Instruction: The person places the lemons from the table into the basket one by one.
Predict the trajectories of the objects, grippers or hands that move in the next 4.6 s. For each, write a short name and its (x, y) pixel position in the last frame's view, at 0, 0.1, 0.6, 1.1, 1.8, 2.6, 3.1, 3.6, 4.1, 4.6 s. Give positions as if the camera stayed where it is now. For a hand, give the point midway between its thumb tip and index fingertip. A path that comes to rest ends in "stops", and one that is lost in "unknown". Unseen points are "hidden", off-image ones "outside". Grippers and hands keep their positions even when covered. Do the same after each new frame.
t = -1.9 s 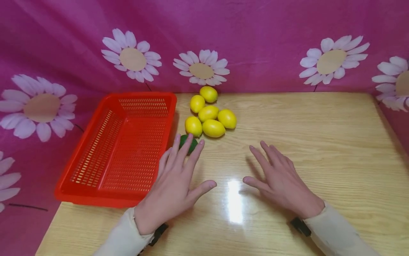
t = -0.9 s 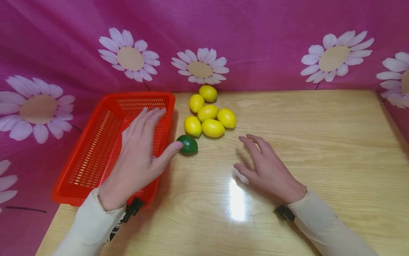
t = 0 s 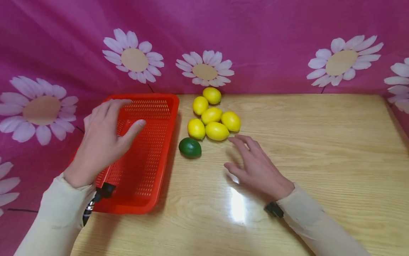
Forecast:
red plastic basket: (125, 153) (125, 153) (125, 153) (125, 153) (125, 153) (131, 154) stops
left hand: (143, 114) (137, 112) (122, 111) (111, 117) (101, 120) (110, 128) (108, 131) stops
right hand: (229, 151) (226, 150) (217, 148) (205, 148) (200, 149) (196, 149) (195, 148) (194, 150) (189, 151) (190, 152)

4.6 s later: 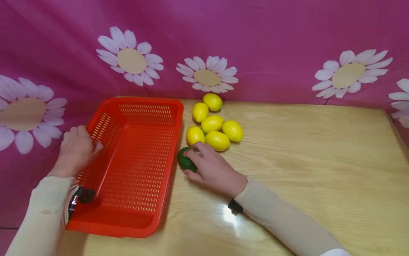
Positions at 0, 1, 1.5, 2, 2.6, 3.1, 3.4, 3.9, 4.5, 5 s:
green lemon: (188, 159) (185, 165) (186, 168) (189, 175) (189, 175) (189, 175) (189, 176) (187, 173) (188, 168) (189, 164)
right hand: (189, 162) (183, 167) (183, 169) (185, 176) (185, 177) (186, 178) (184, 178) (184, 177) (183, 172) (182, 168)

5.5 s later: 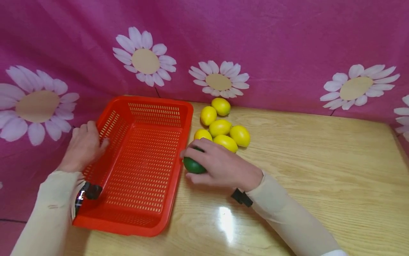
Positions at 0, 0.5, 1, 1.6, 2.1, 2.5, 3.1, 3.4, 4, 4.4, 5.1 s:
green lemon: (196, 161) (180, 157) (162, 160) (153, 170) (154, 168) (154, 168) (151, 172) (146, 174) (143, 178) (146, 180) (150, 179)
right hand: (187, 165) (170, 161) (158, 165) (149, 177) (149, 174) (149, 173) (149, 178) (145, 180) (143, 186) (146, 186) (155, 187)

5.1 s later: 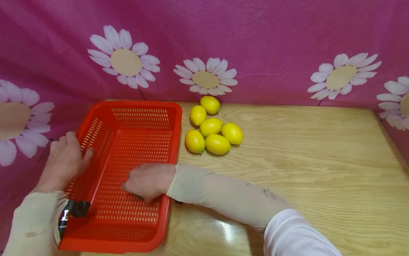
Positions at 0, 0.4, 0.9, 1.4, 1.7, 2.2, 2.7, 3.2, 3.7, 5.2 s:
yellow lemon: (195, 142) (195, 142) (195, 142) (195, 142) (195, 142) (195, 142) (195, 142) (195, 142) (195, 142) (188, 152)
right hand: (146, 195) (142, 196) (130, 188) (139, 177) (148, 165) (166, 150) (174, 145) (182, 137) (185, 141) (184, 156)

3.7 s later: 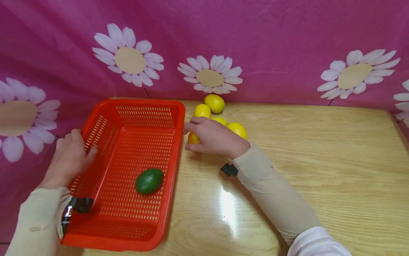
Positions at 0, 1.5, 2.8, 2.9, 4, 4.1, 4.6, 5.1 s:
yellow lemon: (196, 139) (191, 151) (190, 152) (190, 152) (196, 143) (197, 141) (197, 141) (195, 139)
right hand: (188, 140) (187, 155) (184, 157) (184, 157) (189, 147) (190, 146) stops

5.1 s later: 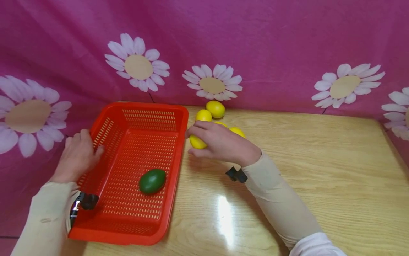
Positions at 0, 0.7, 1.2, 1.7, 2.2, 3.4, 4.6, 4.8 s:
yellow lemon: (199, 139) (193, 138) (176, 140) (156, 146) (149, 152) (148, 156) (159, 163) (159, 162)
right hand: (192, 145) (186, 142) (169, 144) (149, 152) (144, 158) (143, 164) (151, 167) (151, 167)

